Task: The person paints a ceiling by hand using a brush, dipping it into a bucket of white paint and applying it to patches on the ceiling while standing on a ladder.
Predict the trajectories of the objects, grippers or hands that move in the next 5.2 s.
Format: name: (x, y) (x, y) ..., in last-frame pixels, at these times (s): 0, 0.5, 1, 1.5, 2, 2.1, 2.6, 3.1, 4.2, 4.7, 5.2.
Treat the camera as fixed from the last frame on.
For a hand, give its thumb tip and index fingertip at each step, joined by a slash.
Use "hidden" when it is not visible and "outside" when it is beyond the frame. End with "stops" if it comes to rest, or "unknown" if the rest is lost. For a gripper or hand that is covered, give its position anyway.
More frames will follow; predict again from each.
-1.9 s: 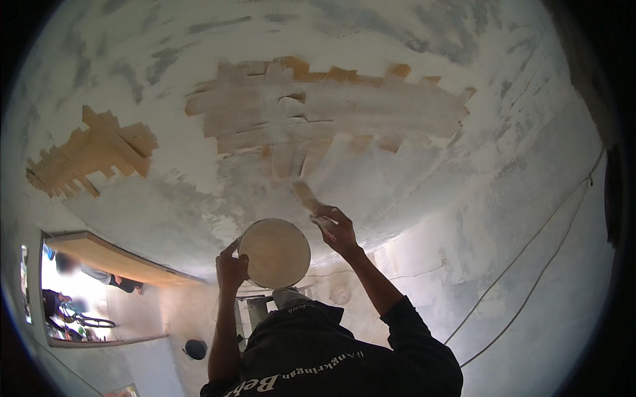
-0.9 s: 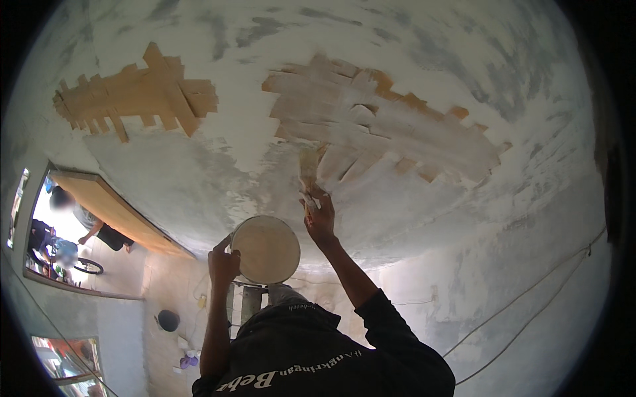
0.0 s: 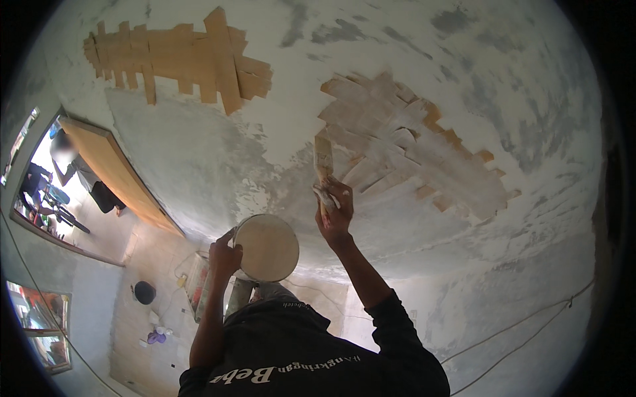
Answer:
white paint bucket: (265, 248) (259, 249) (257, 249) (252, 254) (254, 248) (252, 248) (260, 251) (263, 258) (266, 255) (249, 244) (239, 234)
paintbrush: (324, 173) (291, 197) (297, 191) (260, 250) (251, 254) (253, 253) (259, 249) (252, 250) (262, 248) (268, 237) (302, 188)
left hand: (237, 247)/(233, 230) (231, 249)/(227, 233) (231, 250)/(226, 233) (227, 254)/(221, 234) (234, 257)/(230, 238) (231, 256)/(227, 237) (236, 256)/(232, 237) (239, 255)/(237, 238) (246, 252)/(242, 239) (221, 241)/(220, 228) (209, 237)/(207, 223)
right hand: (320, 195)/(317, 187) (295, 216)/(293, 209) (290, 209)/(292, 205) (258, 254)/(260, 246) (248, 257)/(251, 255) (249, 255)/(250, 254) (255, 248)/(257, 247) (249, 252)/(249, 252) (264, 252)/(264, 254) (278, 245)/(277, 242) (296, 198)/(297, 198)

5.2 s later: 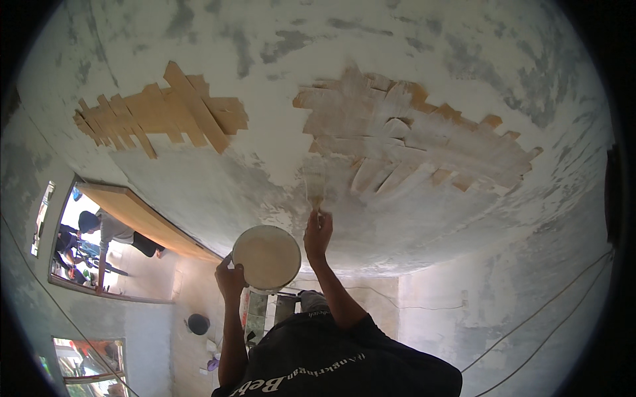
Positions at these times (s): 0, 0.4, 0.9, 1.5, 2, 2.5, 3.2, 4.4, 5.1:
white paint bucket: (266, 258) (267, 258) (264, 261) (262, 265) (261, 266) (266, 267) (270, 266) (273, 267) (278, 268)
paintbrush: (316, 200) (314, 222) (307, 197) (301, 204) (303, 212) (323, 201) (329, 230) (335, 185) (340, 232)
left hand: (237, 267)/(234, 254) (240, 266)/(234, 253) (235, 270)/(231, 257) (233, 274)/(229, 261) (232, 275)/(229, 262) (238, 275)/(234, 262) (242, 274)/(238, 260) (243, 273)/(237, 258) (249, 274)/(244, 260)
right hand: (312, 212)/(314, 211) (312, 228)/(312, 230) (303, 211)/(305, 212) (298, 212)/(301, 212) (301, 219)/(303, 219) (320, 212)/(322, 213) (326, 234)/(327, 236) (333, 199)/(334, 200) (337, 236)/(338, 237)

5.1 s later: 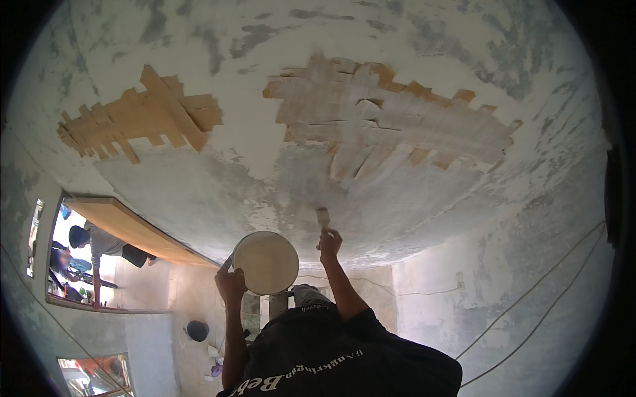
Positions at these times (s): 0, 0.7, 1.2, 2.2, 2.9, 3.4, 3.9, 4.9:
white paint bucket: (265, 263) (265, 265) (267, 264) (268, 265) (273, 265) (273, 264) (276, 265) (284, 265)
paintbrush: (324, 222) (318, 206) (322, 223) (326, 206) (335, 202) (337, 218) (344, 211) (341, 207)
left hand: (238, 272)/(232, 259) (238, 273)/(233, 259) (239, 272)/(234, 258) (240, 273)/(235, 259) (245, 272)/(240, 257) (245, 271)/(240, 256) (246, 270)/(242, 254) (255, 270)/(250, 255)
right hand: (322, 227)/(323, 228) (320, 221)/(319, 223) (322, 228)/(322, 229) (324, 217)/(324, 217) (334, 214)/(333, 212) (336, 224)/(337, 225) (343, 220)/(342, 220) (342, 220)/(342, 218)

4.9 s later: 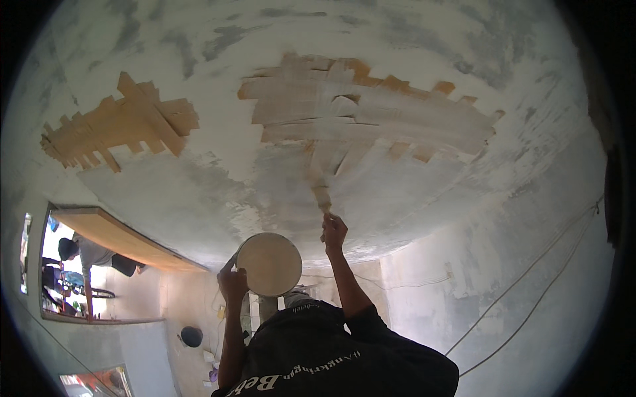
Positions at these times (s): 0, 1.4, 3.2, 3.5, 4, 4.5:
white paint bucket: (269, 264) (253, 296) (254, 307) stops
paintbrush: (324, 203) (257, 282) hidden hidden hidden hidden
left hand: (241, 271)/(236, 256) (238, 310)/(231, 309) (241, 314)/(237, 322) (240, 316)/(238, 323) stops
right hand: (325, 217)/(325, 214) (261, 282)/(262, 269) (259, 290)/(253, 284) stops

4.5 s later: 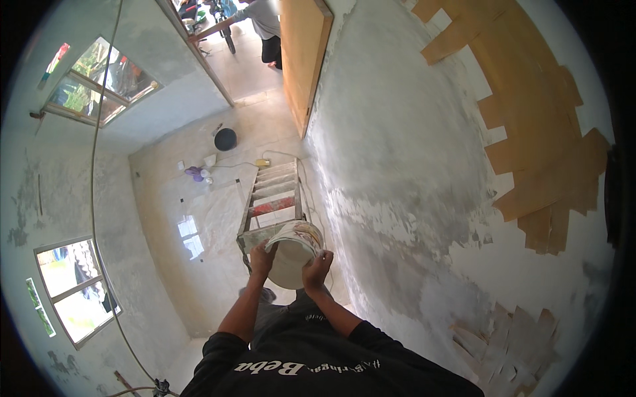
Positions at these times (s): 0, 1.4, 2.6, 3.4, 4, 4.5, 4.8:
white paint bucket: (293, 255) (293, 251) (293, 249) (309, 245) stops
left hand: (278, 243)/(269, 239) (278, 238)/(273, 234) (280, 235)/(280, 225) (308, 230)/(312, 218) (303, 239)/(309, 224) stops
right hand: (313, 259)/(318, 252) (313, 256)/(316, 251) (309, 260)/(315, 257) (323, 260)/(329, 257) (325, 262)/(327, 267) (329, 254)/(333, 261) (328, 256)/(331, 261)

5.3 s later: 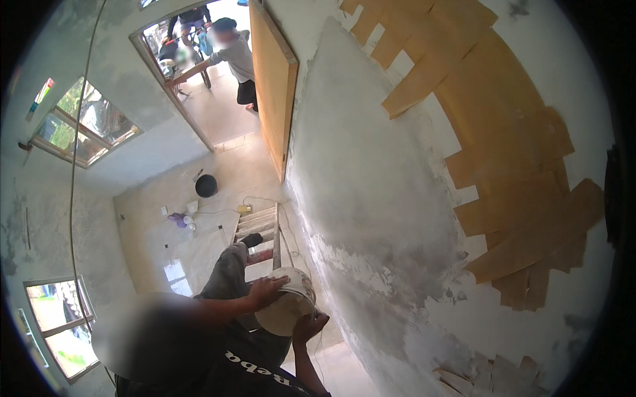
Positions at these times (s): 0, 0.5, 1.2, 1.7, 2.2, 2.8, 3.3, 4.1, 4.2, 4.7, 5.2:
white paint bucket: (285, 302) (284, 303) (287, 301) (286, 302) (288, 301) (286, 301) (284, 301) (288, 303) (289, 305) (288, 304) (310, 290)
left hand: (284, 294)/(287, 278) (281, 296)/(284, 280) (289, 295)/(289, 279) (291, 295)/(291, 280) (292, 294)/(293, 277) (284, 292)/(288, 278) (282, 294)/(286, 280) (292, 286)/(291, 273) (293, 285)/(296, 272) (290, 287)/(298, 281) (308, 278)/(317, 270)
right hand: (308, 311)/(313, 317) (306, 309)/(312, 316) (312, 307)/(316, 313) (309, 310)/(315, 315) (310, 307)/(317, 312) (305, 310)/(310, 313) (305, 310)/(310, 315) (310, 304)/(318, 306) (310, 306)/(319, 307) (285, 313)/(291, 308) (299, 292)/(302, 292)

